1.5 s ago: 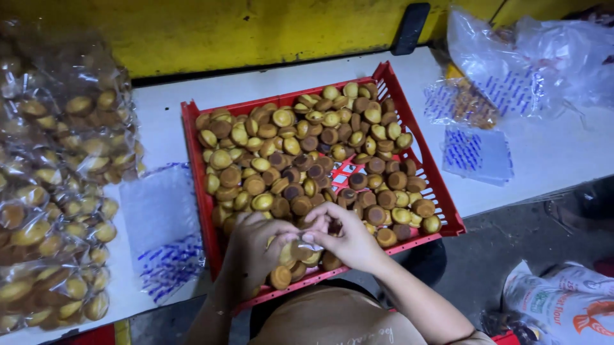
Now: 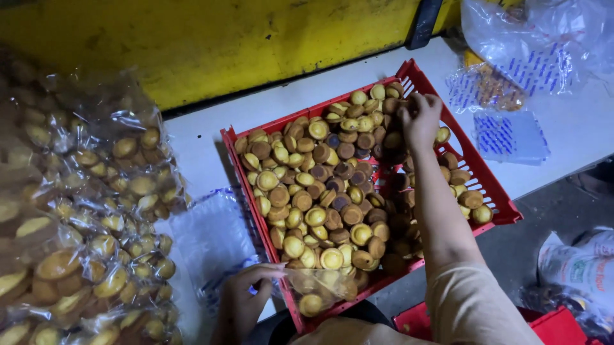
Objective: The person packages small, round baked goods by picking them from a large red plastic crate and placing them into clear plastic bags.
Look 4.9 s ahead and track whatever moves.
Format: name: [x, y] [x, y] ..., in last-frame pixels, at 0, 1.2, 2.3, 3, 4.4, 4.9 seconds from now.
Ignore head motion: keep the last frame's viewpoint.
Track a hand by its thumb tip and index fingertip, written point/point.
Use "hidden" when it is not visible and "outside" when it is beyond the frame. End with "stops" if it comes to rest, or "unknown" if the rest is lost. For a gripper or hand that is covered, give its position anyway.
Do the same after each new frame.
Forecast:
clear plastic bag for pastries: [317, 287] [346, 232] [340, 245] [296, 245] hidden hidden
clear plastic bag for pastries: hidden hidden hidden hidden [327, 253] [389, 253]
left hand: [266, 281]/[285, 278] [337, 236]/[337, 202] [326, 268]/[333, 219] [273, 244]/[294, 231] [306, 257]/[304, 251] [361, 241]/[352, 259]
right hand: [393, 110]/[411, 91] [360, 237]/[343, 234] [348, 211]/[355, 201] [309, 242]/[311, 222] [348, 277]/[341, 239] [396, 221]/[398, 225]

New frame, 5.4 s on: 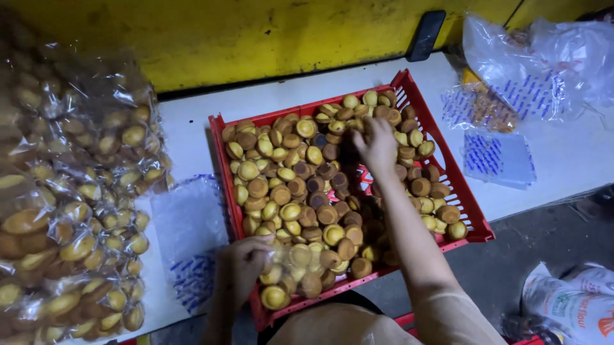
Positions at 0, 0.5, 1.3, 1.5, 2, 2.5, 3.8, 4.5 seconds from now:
clear plastic bag for pastries: [299, 265] [276, 286] [293, 248] [297, 245] [307, 233] [312, 219] [325, 257] [340, 242]
handful of small round pastries: [359, 128] [305, 128] hidden hidden hidden hidden hidden hidden
handful of small round pastries: hidden hidden hidden hidden [321, 158] [366, 169] hidden hidden
left hand: [261, 255]/[273, 256] [244, 260]/[255, 269] [283, 234]/[298, 205] [312, 264]/[330, 230] [289, 254]/[305, 212] [287, 241]/[302, 199] [314, 263]/[338, 228] [330, 253]/[349, 214]
right hand: [355, 135]/[362, 124] [299, 135]/[305, 113] [302, 236]/[290, 228] [306, 253]/[294, 248] [324, 158]/[322, 150] [365, 156]/[364, 155] [354, 256]/[319, 250] [344, 242]/[345, 239]

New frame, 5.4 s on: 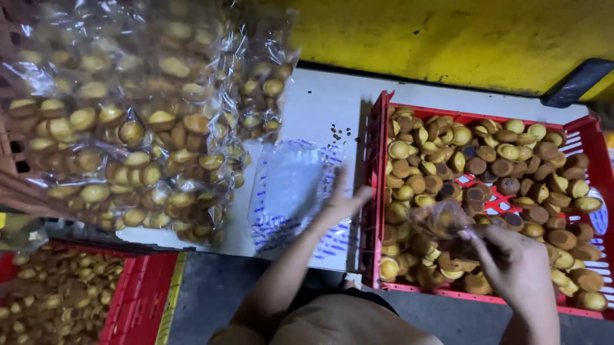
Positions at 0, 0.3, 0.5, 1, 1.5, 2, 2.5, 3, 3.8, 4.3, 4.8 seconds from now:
clear plastic bag for pastries: [444, 228] [426, 256] [402, 254] [265, 136] [274, 143] stops
clear plastic bag for pastries: hidden hidden hidden hidden hidden [343, 191] [438, 278] [420, 268] [414, 259] [430, 269] [458, 263]
stack of empty clear bags with blue print: [293, 196] [301, 187] [328, 198] [339, 200] stops
handful of small round pastries: hidden hidden hidden hidden hidden hidden hidden hidden [516, 210] [467, 209] [460, 199]
left hand: [362, 188]/[339, 159] [297, 187]/[257, 169] [319, 192]/[305, 171] [287, 194]/[286, 177] [283, 168]/[271, 150] [339, 197]/[341, 183] [415, 245]/[411, 245] [375, 242]/[392, 236] [372, 229]/[389, 238] [387, 233]/[405, 244] [422, 240]/[439, 239]
right hand: [471, 241]/[472, 240] [450, 267]/[451, 271] [422, 260]/[425, 259] [274, 136]/[276, 135] [306, 131]/[304, 124] [348, 196]/[352, 183] [424, 273]/[419, 263] [445, 219]/[435, 196] [505, 220]/[522, 207] [463, 224]/[477, 209] [437, 214]/[466, 200]

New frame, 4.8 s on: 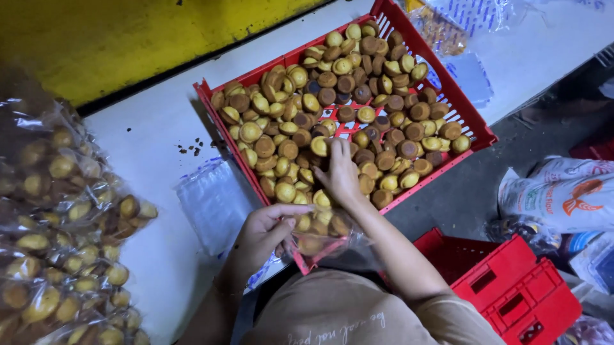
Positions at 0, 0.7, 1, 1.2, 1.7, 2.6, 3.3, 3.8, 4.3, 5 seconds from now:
clear plastic bag for pastries: [321, 235] [334, 205] [369, 203] [359, 202] [328, 197] [263, 236] [135, 237] [140, 239] stops
clear plastic bag for pastries: hidden hidden hidden hidden hidden hidden hidden [219, 221] [321, 211] [343, 220]
left hand: [293, 227]/[310, 211] [385, 225]/[376, 186] [363, 221]/[366, 181] [354, 224]/[354, 177] [323, 219]/[323, 171] [238, 235]/[261, 223] [147, 231]/[131, 231] [223, 222]/[221, 220] [288, 207]/[294, 200] [315, 221]/[324, 208]
right hand: [314, 173]/[327, 146] [357, 234]/[349, 218] [369, 147]/[379, 134] [381, 174]/[377, 172] [349, 144]/[351, 129] [273, 242]/[275, 224] [274, 236]/[272, 237] [232, 218]/[223, 208] [341, 169]/[342, 164] [338, 124]/[343, 106]

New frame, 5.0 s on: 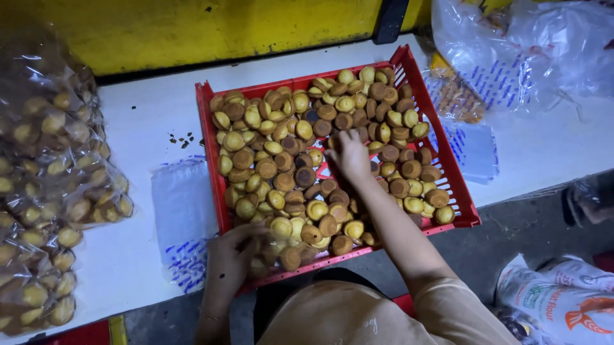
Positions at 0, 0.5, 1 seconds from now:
clear plastic bag for pastries: [285, 248] [272, 252] [253, 252]
handful of small round pastries: [333, 144] [317, 158] [287, 165]
left hand: [257, 240]/[270, 230] [240, 236]/[256, 230] [219, 235]/[242, 226]
right hand: [328, 152]/[338, 136] [314, 171]/[321, 154] [277, 182]/[292, 157]

